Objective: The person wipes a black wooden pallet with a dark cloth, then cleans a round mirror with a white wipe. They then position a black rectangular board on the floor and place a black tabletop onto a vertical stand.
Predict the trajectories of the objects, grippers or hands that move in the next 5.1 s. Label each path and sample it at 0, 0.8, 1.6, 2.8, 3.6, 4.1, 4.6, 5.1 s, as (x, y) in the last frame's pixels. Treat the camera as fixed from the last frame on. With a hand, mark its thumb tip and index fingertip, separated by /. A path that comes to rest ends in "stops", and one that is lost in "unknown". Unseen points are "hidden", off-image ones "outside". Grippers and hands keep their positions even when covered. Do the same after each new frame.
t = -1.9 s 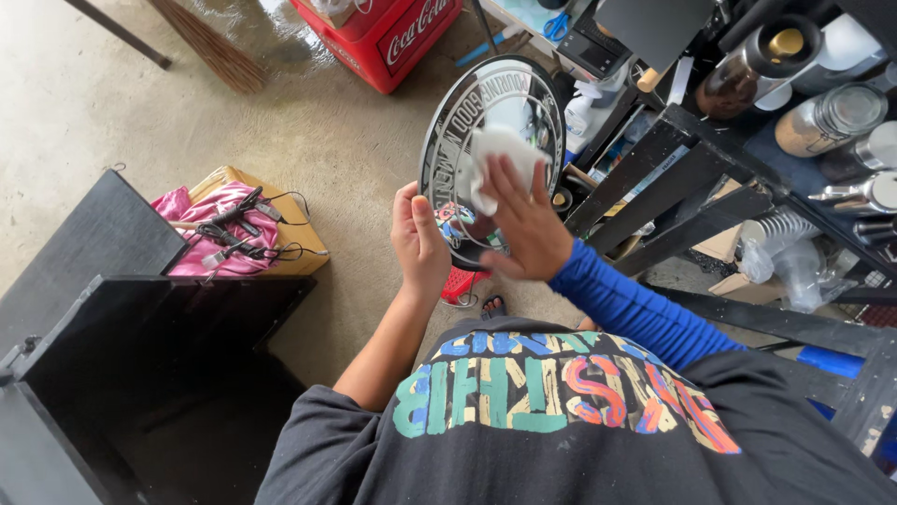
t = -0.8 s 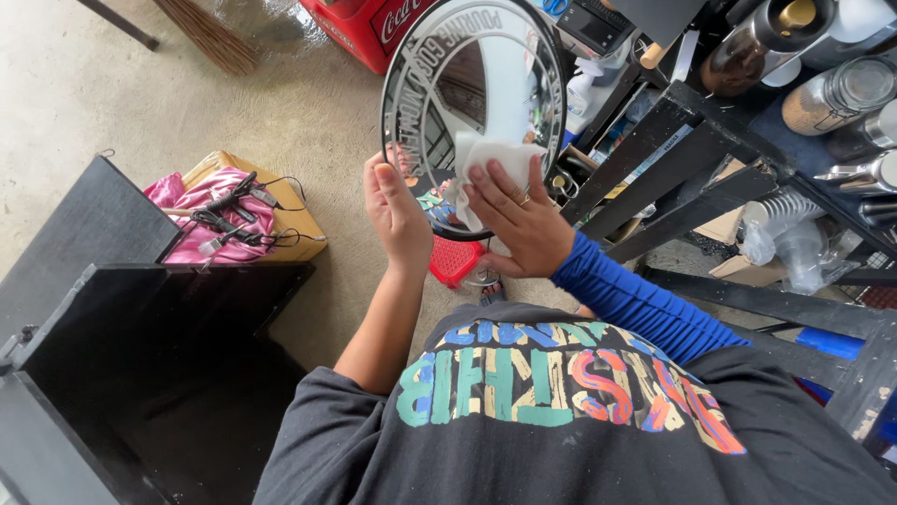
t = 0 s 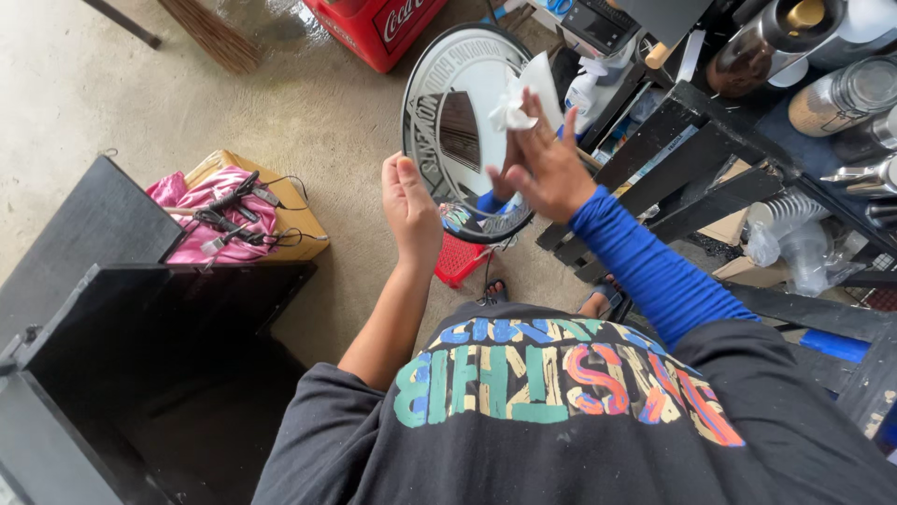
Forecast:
round mirror with lettered rim: (479, 133) (475, 150) (498, 167) (523, 190) (501, 175) (496, 174) (488, 165) (468, 152)
white wipe: (530, 95) (497, 111) (471, 147) (485, 154) (470, 215) (466, 171) (444, 212) (536, 163)
left hand: (401, 163)/(416, 161) (393, 165)/(412, 176) (412, 171)/(433, 178) (436, 176)/(455, 184) (408, 170)/(431, 171) (400, 169)/(428, 167) (394, 169)/(420, 163) (368, 169)/(398, 162)
right hand: (498, 185)/(498, 123) (495, 168)/(477, 139) (462, 218)/(450, 158) (493, 194)/(464, 179) (502, 267)/(478, 231) (487, 214)/(482, 195) (465, 270)/(439, 242) (549, 218)/(543, 185)

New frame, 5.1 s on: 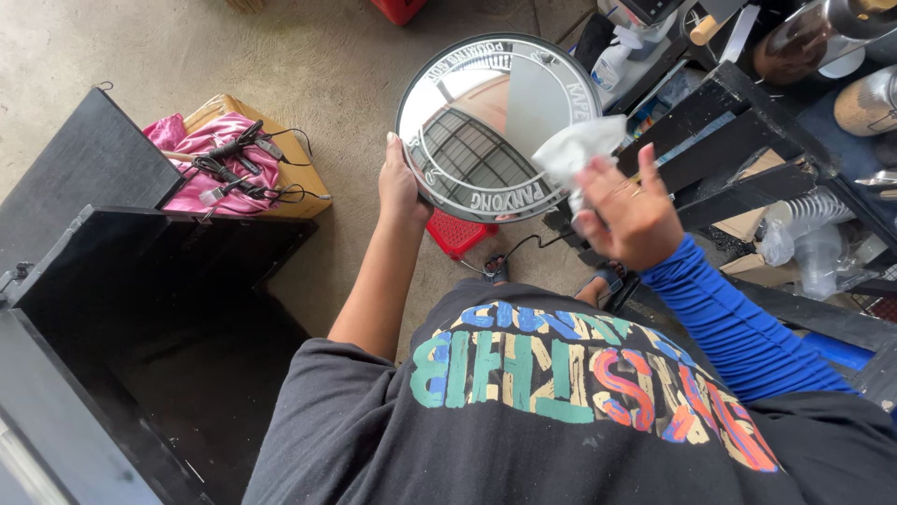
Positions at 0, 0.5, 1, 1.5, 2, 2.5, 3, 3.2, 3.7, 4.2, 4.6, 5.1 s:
round mirror with lettered rim: (499, 128) (516, 131) (523, 138) (528, 146) (526, 139) (529, 141) (662, 155) (712, 157) (796, 145) (871, 155) outside outside
white wipe: (577, 149) (569, 140) (578, 112) (499, 142) (503, 112) (525, 207) (870, 133) outside outside outside outside hidden
left hand: (391, 136)/(422, 131) (400, 128)/(429, 126) (410, 138)/(442, 136) (414, 141)/(446, 136) (410, 143)/(440, 142) (414, 137)/(438, 143) (562, 94)/(596, 97) (623, 89)/(654, 96) (709, 80)/(742, 89) (822, 73)/(834, 93) outside outside
right hand: (583, 210)/(582, 174) (581, 205)/(560, 179) (593, 156)/(576, 117) (509, 219)/(496, 160) (496, 221)/(492, 142) (557, 243)/(553, 219) (883, 161)/outside outside outside outside outside outside

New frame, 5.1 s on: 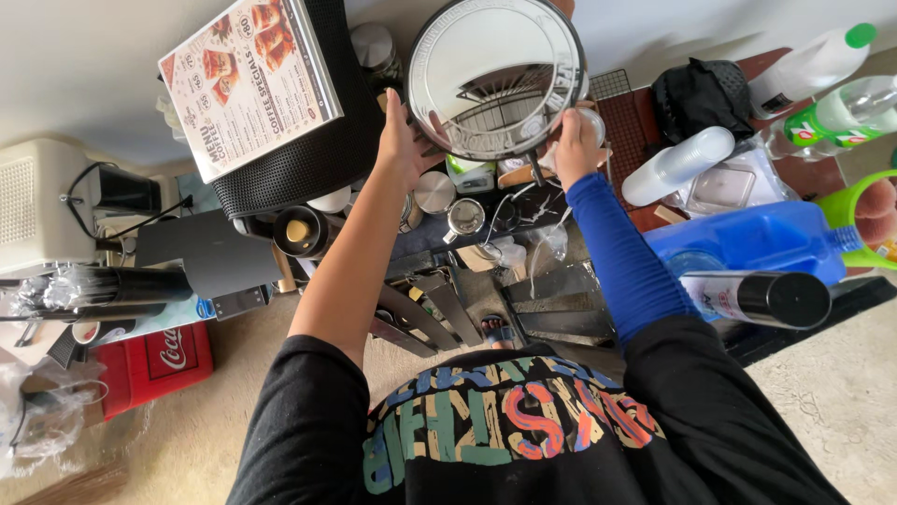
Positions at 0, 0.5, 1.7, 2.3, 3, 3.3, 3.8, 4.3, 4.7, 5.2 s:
round mirror with lettered rim: (496, 77) (459, 67) (462, 52) hidden hidden hidden hidden hidden hidden hidden
left hand: (388, 83)/(426, 99) (391, 120)/(408, 136) (349, 346)/(370, 337) outside outside outside outside outside outside outside
right hand: (563, 107)/(555, 116) (513, 81)/(510, 84) (445, 169)/(449, 157) (305, 436)/(294, 426) outside outside outside outside outside outside

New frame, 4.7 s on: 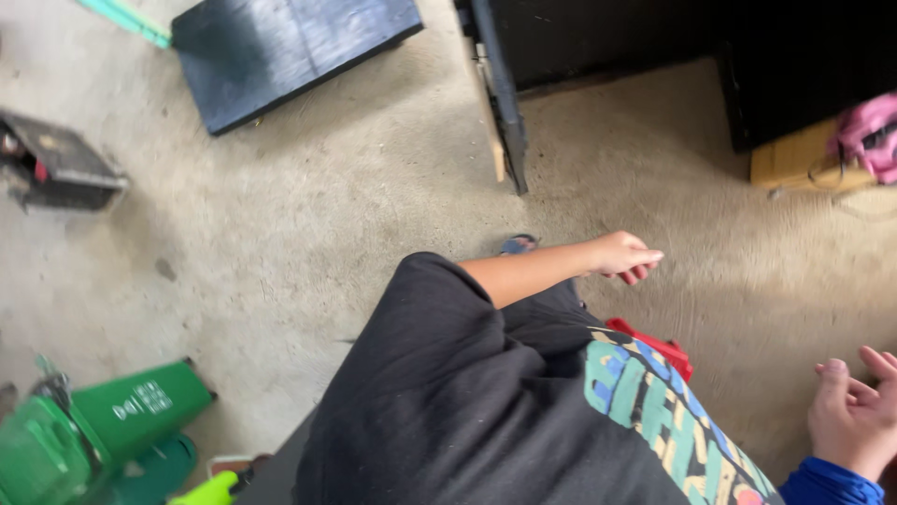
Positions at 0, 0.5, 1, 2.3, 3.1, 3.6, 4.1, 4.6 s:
left hand: (666, 255)/(655, 270) (429, 190)/(442, 202) (266, 207)/(287, 208) outside/(25, 11) outside outside outside outside
right hand: (832, 366)/(855, 360) (544, 149)/(552, 137) (315, 99)/(318, 84) outside outside outside outside outside

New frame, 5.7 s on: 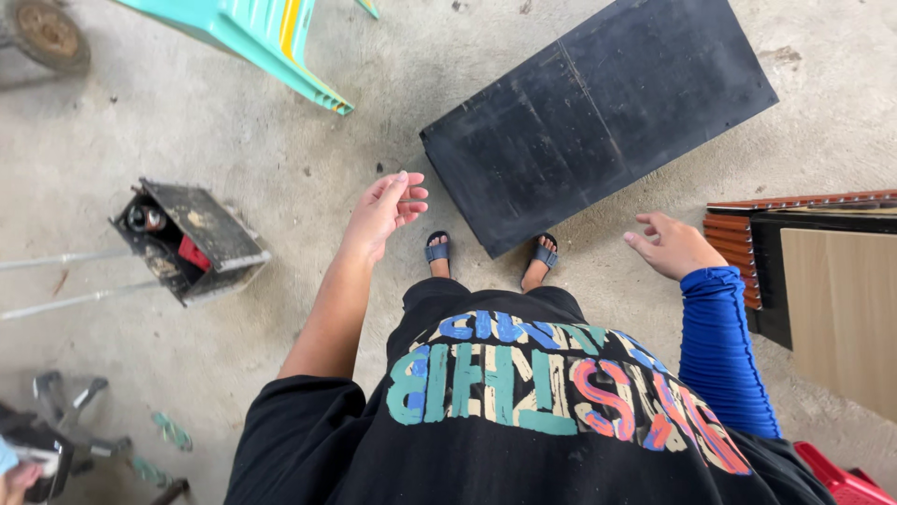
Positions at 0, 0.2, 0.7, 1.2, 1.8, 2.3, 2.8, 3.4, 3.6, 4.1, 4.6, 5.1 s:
left hand: (401, 177)/(418, 181) (366, 174)/(383, 178) (296, 173)/(317, 178) (282, 126)/(306, 135) (493, 56)/(505, 80) (600, 20)/(605, 42) (674, 102)/(680, 90) (616, 84)/(621, 76) (612, 35)/(617, 30) outside outside outside
right hand: (629, 235)/(644, 217) (584, 246)/(605, 226) (515, 252)/(548, 232) (530, 277)/(560, 263) (606, 349)/(629, 352) (733, 247)/(783, 240) (710, 277)/(795, 276) (691, 229)/(770, 220) (683, 209)/(753, 204) (627, 25)/(692, 18) outside (592, 9)/(658, 32)

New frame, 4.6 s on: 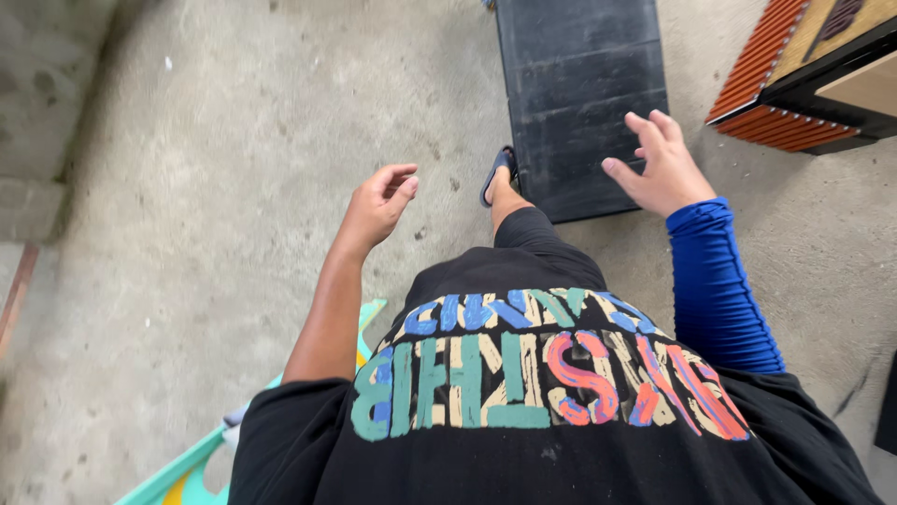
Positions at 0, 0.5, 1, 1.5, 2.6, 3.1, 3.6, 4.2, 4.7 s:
left hand: (414, 183)/(412, 170) (406, 154)/(412, 143) (471, 139)/(481, 127) (464, 141)/(474, 134) (516, 166)/(521, 163) (584, 188)/(587, 183) (668, 217)/(669, 209) (722, 255)/(717, 243) (645, 257)/(642, 247)
right hand: (608, 165)/(635, 116) (661, 202)/(713, 161) (739, 297)/(808, 275) (717, 242)/(784, 211) (681, 285)/(729, 258) (761, 302)/(808, 273) (845, 369)/(890, 347) (838, 396)/(878, 380) (782, 390)/(816, 372)

